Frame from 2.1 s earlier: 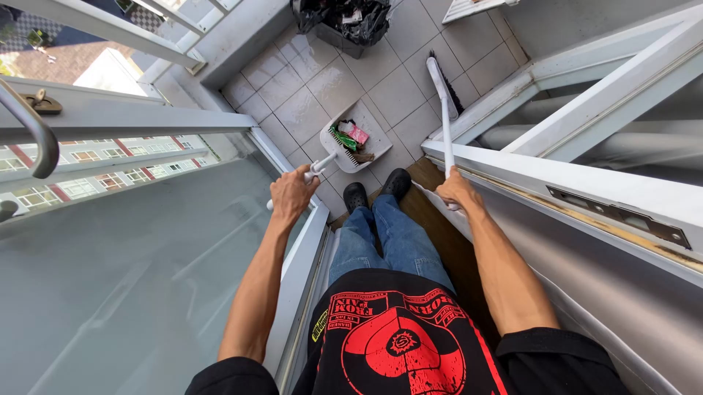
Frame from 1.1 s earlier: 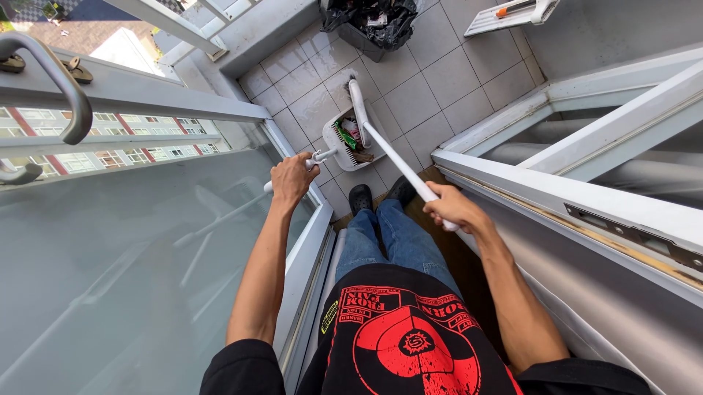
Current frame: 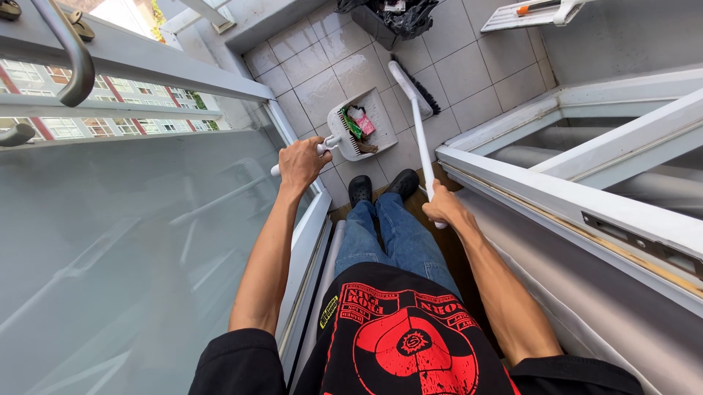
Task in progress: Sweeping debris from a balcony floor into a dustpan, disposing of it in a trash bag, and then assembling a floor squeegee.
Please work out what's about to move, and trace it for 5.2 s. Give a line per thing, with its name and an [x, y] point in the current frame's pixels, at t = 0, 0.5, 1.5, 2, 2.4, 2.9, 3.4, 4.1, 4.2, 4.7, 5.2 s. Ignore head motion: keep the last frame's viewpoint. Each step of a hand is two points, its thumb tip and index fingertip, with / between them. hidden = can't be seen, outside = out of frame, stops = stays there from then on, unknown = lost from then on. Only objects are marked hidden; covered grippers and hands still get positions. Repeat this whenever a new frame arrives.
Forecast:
white broom with black bristles: [417, 115] [380, 121] [458, 120] [423, 120] [372, 130] [417, 112] [430, 107] [389, 131] [404, 123] [442, 113] [391, 152]
white long-handled dustpan: [358, 128] [355, 135] [372, 156] [368, 159] [366, 156] [364, 156] stops
pile of green, pink and brown wrappers: [358, 126] [357, 130] [373, 155] [367, 157] [367, 154] [363, 155] stops
left hand: [327, 153]/[325, 141] [328, 155]/[326, 143] [346, 194]/[340, 181] [351, 193]/[344, 182] [353, 191]/[346, 182] [349, 192]/[342, 181] [351, 191]/[344, 182] [348, 193]/[342, 185] stops
right hand: [432, 206]/[435, 186] [443, 226]/[438, 193] [476, 197]/[477, 187] [455, 197]/[455, 177] [450, 194]/[434, 174] [490, 192]/[483, 158] [474, 190]/[473, 161] [476, 200]/[469, 169] [483, 195]/[471, 163] [474, 187]/[481, 161] [465, 209]/[451, 190]

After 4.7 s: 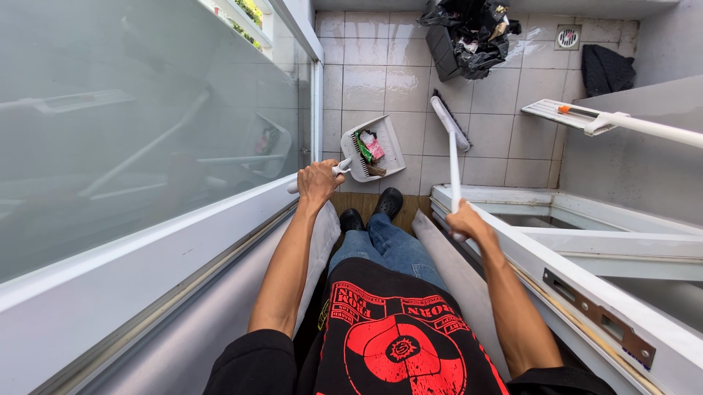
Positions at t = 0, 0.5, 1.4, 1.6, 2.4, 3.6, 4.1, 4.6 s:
white broom with black bristles: [453, 145] [397, 155] [455, 147] [430, 150] [429, 150] [397, 91] [418, 66] [429, 37]
white long-handled dustpan: [370, 151] [368, 152] [369, 152] [368, 152] [365, 149] [357, 104] [354, 89] [353, 71]
pile of green, pink and brown wrappers: [370, 150] [370, 151] [369, 151] [368, 151] [366, 148] [356, 102] [353, 88] [351, 70]
left hand: [342, 177]/[339, 166] [341, 178]/[339, 169] [343, 176]/[339, 166] [344, 177]/[339, 167] [342, 174]/[338, 165] [322, 134]/[318, 126] [319, 120]/[313, 113] [325, 112]/[320, 103]
right hand: [454, 220]/[467, 202] [440, 232]/[434, 212] [463, 212]/[465, 205] [445, 220]/[451, 204] [477, 221]/[478, 205] [441, 152]/[434, 142] [445, 108]/[440, 96] [452, 59]/[458, 62]

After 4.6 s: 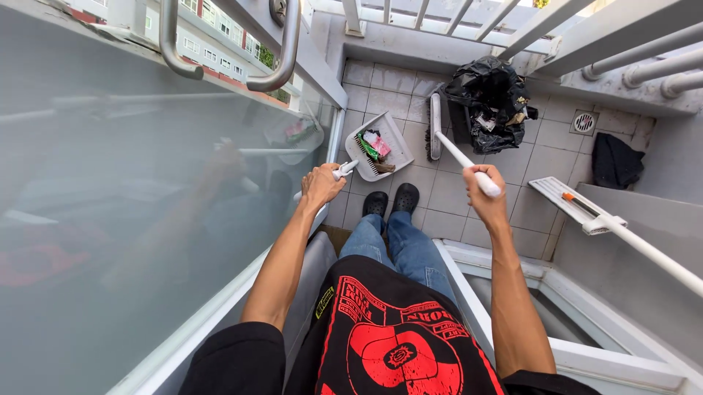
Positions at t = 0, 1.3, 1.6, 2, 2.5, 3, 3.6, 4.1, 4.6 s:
white broom with black bristles: [448, 145] [433, 139] [447, 121] [425, 132] [422, 152] [442, 129] [420, 156] [438, 127] [426, 118]
right hand: [465, 171]/[469, 171] [498, 133]/[496, 131] [477, 138]/[486, 134] [444, 169]/[453, 167] [482, 149]/[486, 152] [471, 150]/[479, 153] [463, 162]/[468, 163] [484, 126]/[489, 129] [433, 156]/[441, 152]

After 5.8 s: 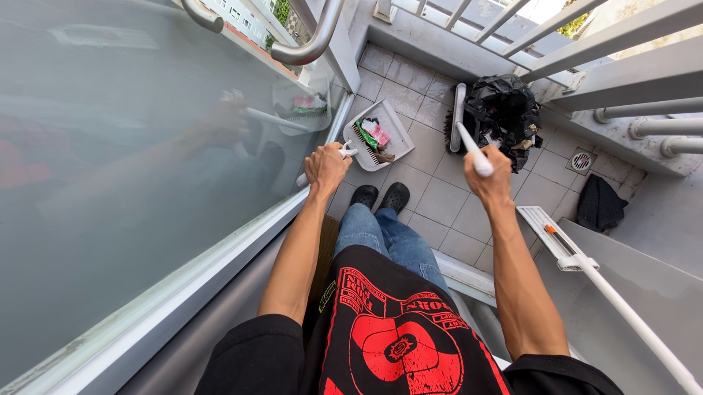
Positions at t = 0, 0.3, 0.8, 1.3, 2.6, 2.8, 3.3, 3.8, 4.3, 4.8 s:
white broom with black bristles: [461, 129] [428, 131] [428, 145] [458, 138] [452, 134] [441, 130] [418, 147] [455, 121] [425, 133] [429, 159]
right hand: [470, 155]/[477, 158] [429, 171]/[438, 170] [482, 156]/[482, 152] [481, 148]/[490, 151] [468, 175]/[475, 171] [444, 178]/[454, 174] [466, 169]/[469, 165] [497, 140]/[503, 139] [417, 194]/[423, 185] [479, 190]/[484, 186]

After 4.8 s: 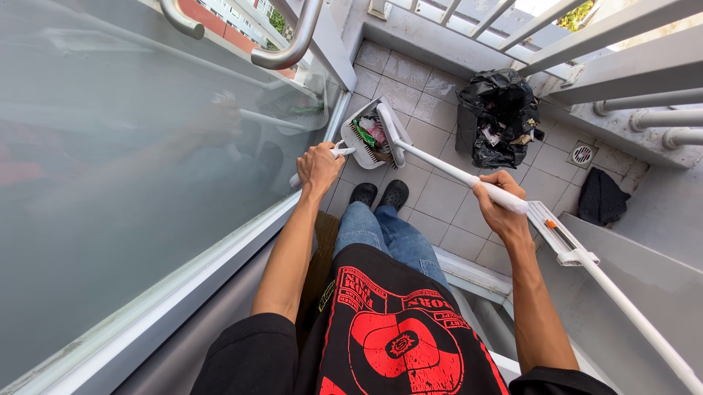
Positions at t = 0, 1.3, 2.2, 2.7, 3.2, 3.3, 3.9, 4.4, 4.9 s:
white broom with black bristles: [423, 156] [488, 266] [475, 275] [513, 303] [492, 298] [483, 292] [469, 282] [474, 279] [474, 279]
white long-handled dustpan: [370, 136] [419, 175] [430, 196] [426, 196] [430, 198] [431, 199] [433, 197] [429, 202] [443, 209]
pile of green, pink and brown wrappers: [370, 133] [419, 173] [432, 195] [428, 195] [432, 196] [433, 198] [435, 196] [431, 200] [445, 207]
left hand: [342, 156]/[335, 150] [376, 180]/[380, 166] [394, 186]/[394, 174] [392, 188]/[393, 176] [393, 189]/[394, 177] [393, 190]/[396, 178] [393, 190]/[396, 177] [392, 193]/[392, 181] [406, 205]/[412, 189]
right hand: [474, 186]/[479, 182] [475, 285]/[474, 286] [443, 299]/[432, 287] [429, 271]/[433, 280] [450, 303]/[441, 304] [446, 303]/[438, 302] [443, 317]/[429, 303] [402, 250]/[396, 246] [394, 214]/[385, 209]

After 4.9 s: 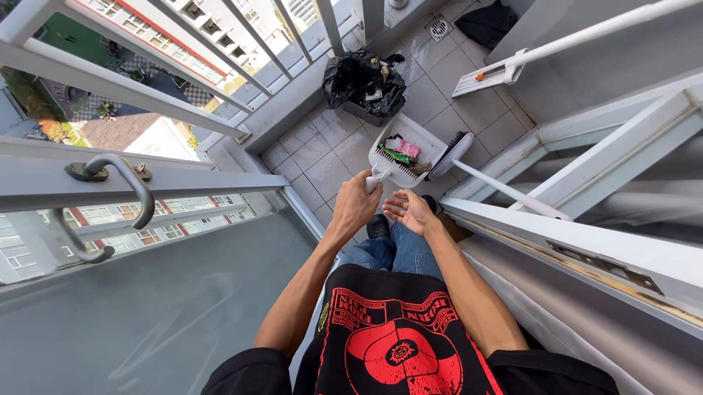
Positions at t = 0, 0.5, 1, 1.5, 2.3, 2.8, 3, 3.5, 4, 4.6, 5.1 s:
white long-handled dustpan: [403, 155] [414, 146] [435, 126] [443, 78] [416, 64] [394, 40] [387, 37] [384, 28] [380, 15] [381, 11] [367, 14]
pile of green, pink and brown wrappers: [402, 153] [412, 146] [434, 125] [444, 75] [414, 59] [387, 31] [380, 30] [378, 31] [372, 30] [367, 52] [367, 52]
left hand: [380, 183]/[374, 170] [397, 184]/[392, 176] [395, 163]/[389, 149] [395, 149]/[379, 146] [416, 163]/[414, 167] [410, 151]/[412, 152] [410, 150]/[410, 148] [402, 151]/[406, 153] [400, 143]/[404, 142] [401, 150]/[399, 149] [405, 162]/[401, 160]
right hand: [401, 190]/[395, 194] [400, 165]/[387, 166] [409, 144]/[401, 142] [421, 130]/[417, 132] [412, 138]/[404, 146] [406, 116]/[399, 123] [401, 118]/[397, 126] [393, 131]/[394, 128] [389, 122]/[392, 118] [387, 127]/[393, 124] [385, 135]/[394, 127]

